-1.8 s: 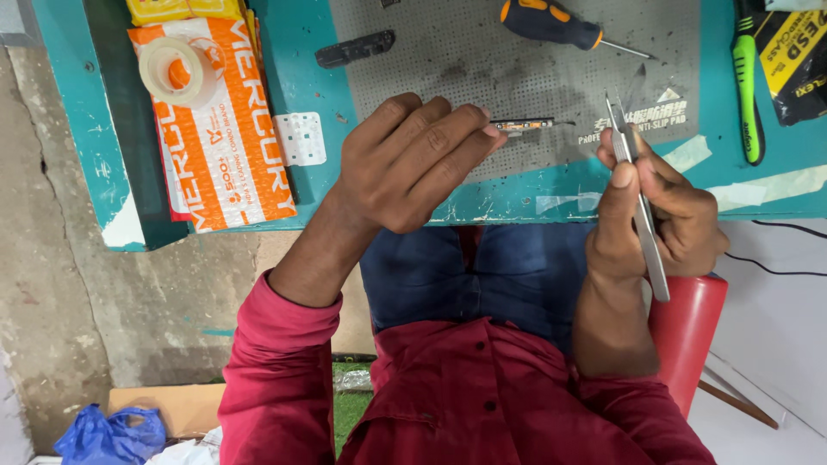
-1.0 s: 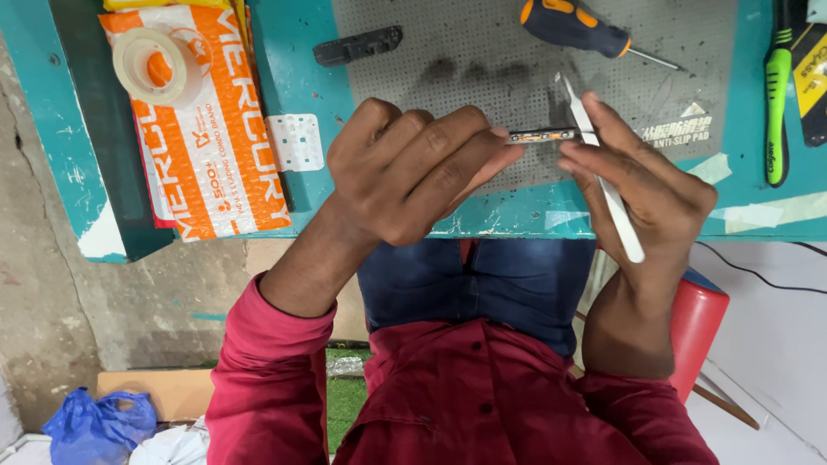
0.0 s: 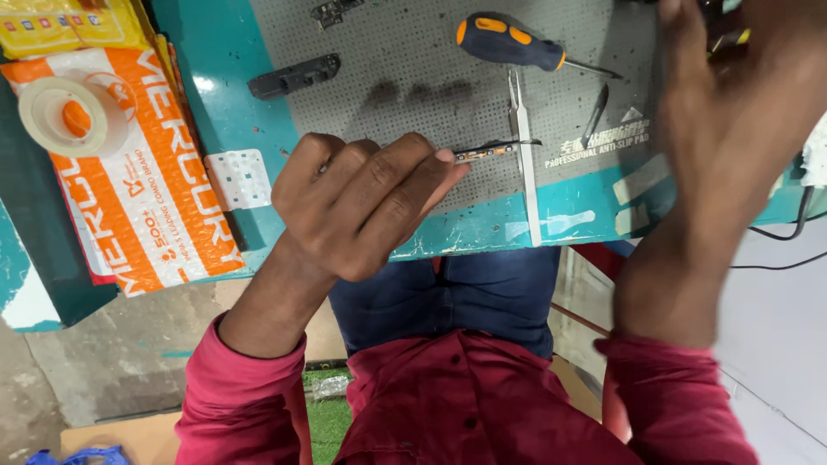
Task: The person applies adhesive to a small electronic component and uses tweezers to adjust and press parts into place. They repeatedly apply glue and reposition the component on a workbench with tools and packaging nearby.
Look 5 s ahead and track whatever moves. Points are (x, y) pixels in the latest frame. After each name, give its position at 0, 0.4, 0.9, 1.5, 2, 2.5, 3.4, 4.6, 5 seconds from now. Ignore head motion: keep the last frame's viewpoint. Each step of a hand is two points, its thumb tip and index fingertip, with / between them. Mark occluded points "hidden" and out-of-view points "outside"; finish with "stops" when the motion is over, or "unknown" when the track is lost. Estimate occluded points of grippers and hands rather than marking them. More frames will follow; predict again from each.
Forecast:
opened smartphone with black back cover: (468, 154) (471, 152) (470, 156) (469, 162) (467, 165) (467, 162) (465, 175) (464, 150) (462, 150)
black and white glue tube: hidden outside (595, 12) (604, 34) hidden hidden (501, 100) (601, 198) (600, 191)
blue glue tube cap: hidden (547, 3) (573, 52) (610, 118) hidden hidden (443, 148) (429, 145) (429, 147)
left hand: (450, 149)/(438, 155) (456, 156)/(435, 160) (458, 166)/(436, 165) (469, 192)/(437, 167) (467, 190)/(436, 168) (463, 182)/(436, 170) (439, 160)/(422, 147) (439, 154)/(412, 122) (434, 156)/(410, 123)
right hand: (691, 58)/(697, 37) (676, 1)/(685, 10) outside/(650, 5) outside unknown

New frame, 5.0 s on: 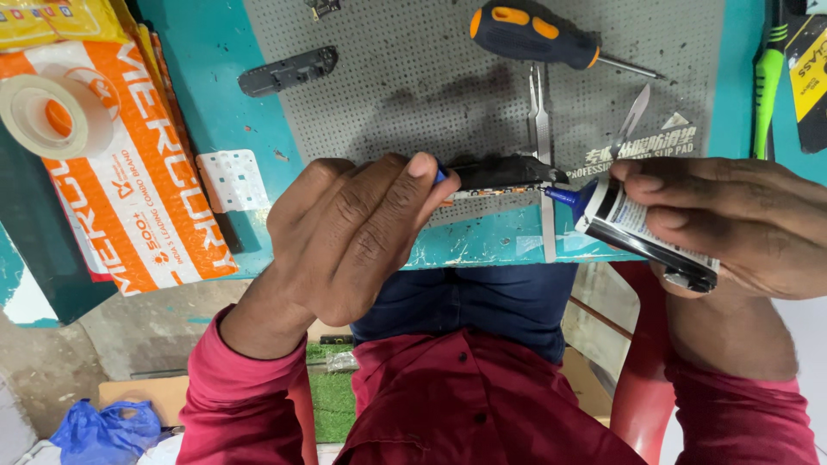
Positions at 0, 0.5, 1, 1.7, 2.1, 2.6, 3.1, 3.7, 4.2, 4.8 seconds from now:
opened smartphone with black back cover: (478, 180) (478, 177) (479, 179) (480, 178) (479, 177) (477, 178) (476, 181) (459, 209) (442, 206) (442, 205)
black and white glue tube: (638, 227) (635, 230) (628, 242) (633, 241) (631, 239) (630, 240) (596, 263) (559, 289) (543, 275) (538, 267)
blue glue tube cap: (441, 174) (442, 172) (445, 175) (443, 175) (441, 174) (441, 174) (442, 175) (439, 189) (427, 190) (428, 189)
left hand: (446, 177)/(417, 155) (452, 176)/(421, 152) (447, 178)/(424, 153) (447, 178)/(421, 155) (446, 179)/(423, 155) (445, 179)/(422, 154) (442, 175)/(416, 158) (435, 184)/(407, 175) (424, 190)/(397, 176) (426, 191)/(399, 175)
right hand: (635, 244)/(632, 213) (644, 237)/(648, 221) (637, 256)/(649, 244) (630, 243)/(642, 229) (633, 244)/(648, 231) (634, 250)/(650, 237) (645, 254)/(659, 238) (575, 281)/(581, 297) (556, 262)/(549, 282) (556, 264)/(542, 280)

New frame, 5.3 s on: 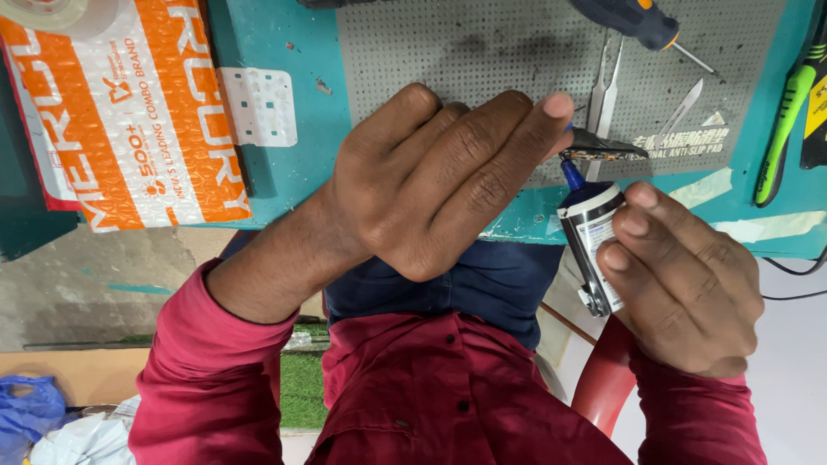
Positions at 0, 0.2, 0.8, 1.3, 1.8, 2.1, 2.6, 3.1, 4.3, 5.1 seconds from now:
opened smartphone with black back cover: (584, 145) (586, 146) (593, 164) (599, 158) (598, 159) (596, 159) (588, 170) (576, 186) (607, 177) (613, 169)
black and white glue tube: (594, 240) (635, 276) (728, 147) (738, 124) (732, 125) (730, 128) (709, 125) (724, 131) (683, 121) (695, 123)
blue glue tube cap: (569, 127) (569, 126) (572, 146) (582, 136) (580, 137) (579, 138) hidden hidden (575, 137) (604, 127)
left hand: (541, 136)/(557, 100) (535, 136)/(560, 97) (557, 148)/(573, 111) (562, 138)/(576, 103) (558, 138)/(577, 102) (558, 141)/(576, 106) (555, 143)/(576, 112) (561, 150)/(582, 121) (590, 180)/(600, 124) (586, 150)/(615, 112)
right hand: (609, 235)/(609, 252) (628, 259)/(661, 272) (700, 159)/(766, 116) (699, 157)/(755, 104) (692, 152)/(751, 102) (692, 151)/(749, 100) (682, 143)/(732, 101) (696, 149)/(726, 101) (657, 138)/(674, 95) (654, 107)/(679, 68)

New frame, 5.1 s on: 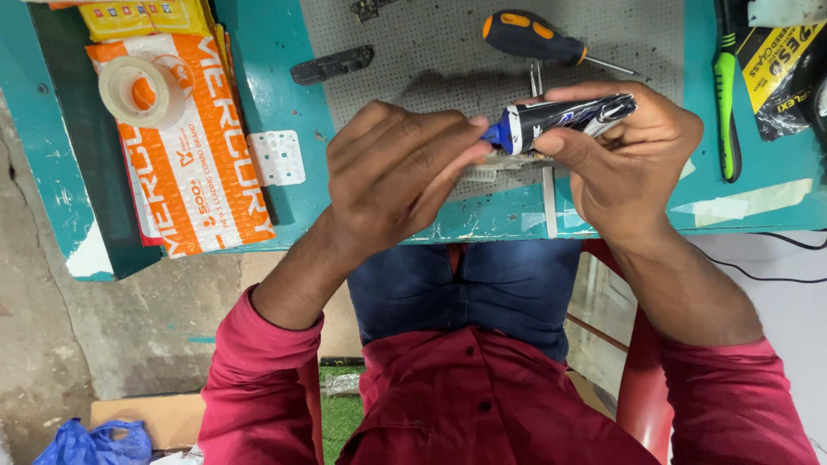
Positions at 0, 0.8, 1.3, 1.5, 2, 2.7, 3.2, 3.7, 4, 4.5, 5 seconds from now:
opened smartphone with black back cover: (501, 161) (496, 164) (496, 154) (498, 155) (497, 157) (498, 159) (496, 159) (507, 160) (519, 159) (505, 153) (511, 153)
black and white glue tube: (562, 121) (552, 107) hidden hidden hidden hidden hidden hidden hidden hidden hidden
left hand: (487, 153)/(479, 120) (477, 149)/(486, 129) (492, 155)/(475, 120) (484, 161)/(475, 128) (480, 160)/(476, 130) (485, 162)/(479, 131) (481, 161)/(480, 133) (487, 163)/(485, 135) (494, 177)/(496, 149) (495, 162)/(479, 148) (502, 160)/(485, 139)
right hand: (525, 115)/(541, 86) (526, 84)/(526, 67) outside (632, 106)/(693, 28) (527, 161)/(550, 151) (532, 167)/(569, 169) (528, 160)/(554, 162) (536, 156)/(552, 162) (536, 154)/(551, 159) (594, 137)/(635, 121) (553, 171)/(579, 135)

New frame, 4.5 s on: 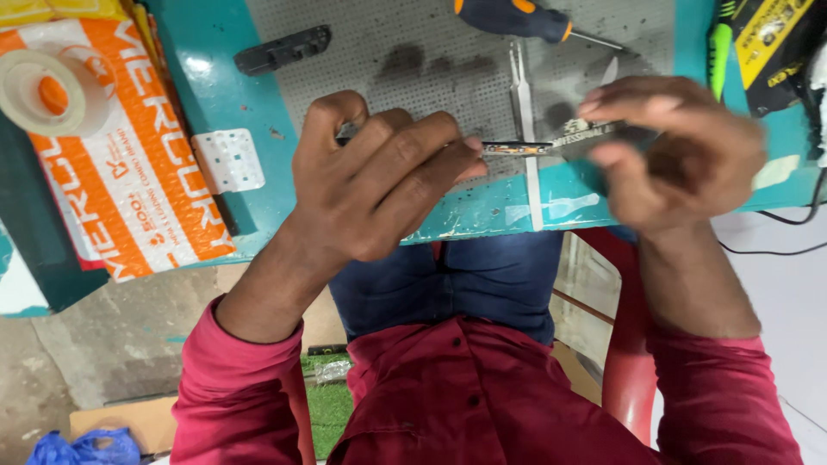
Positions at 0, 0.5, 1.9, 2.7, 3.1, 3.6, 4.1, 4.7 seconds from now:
right hand: (592, 123)/(639, 105) (547, 163)/(576, 121) (499, 198)/(539, 149) (495, 197)/(535, 151) (500, 211)/(539, 147) (502, 211)/(541, 147) (503, 209)/(531, 162) (496, 199)/(521, 146)

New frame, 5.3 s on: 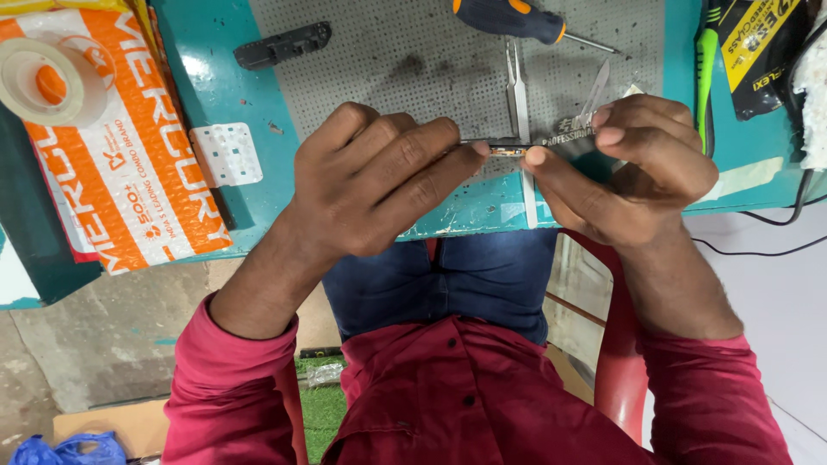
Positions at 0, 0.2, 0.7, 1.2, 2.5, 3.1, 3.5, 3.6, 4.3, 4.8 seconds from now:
left hand: (467, 152)/(468, 142) (474, 158)/(478, 147) (458, 164)/(485, 140) (454, 166)/(488, 144) (442, 169)/(467, 152) (447, 164)/(466, 157) (448, 166)/(469, 156) (443, 167)/(466, 157) (438, 161)/(456, 155) (441, 161)/(462, 151)
right hand: (510, 145)/(519, 164) (514, 143)/(518, 163) (514, 140)/(518, 162) (503, 153)/(503, 168) (486, 154)/(492, 167) (481, 158)/(499, 175) (468, 153)/(472, 163) (469, 157)/(473, 163) (480, 172)/(476, 177) (476, 162)/(490, 167)

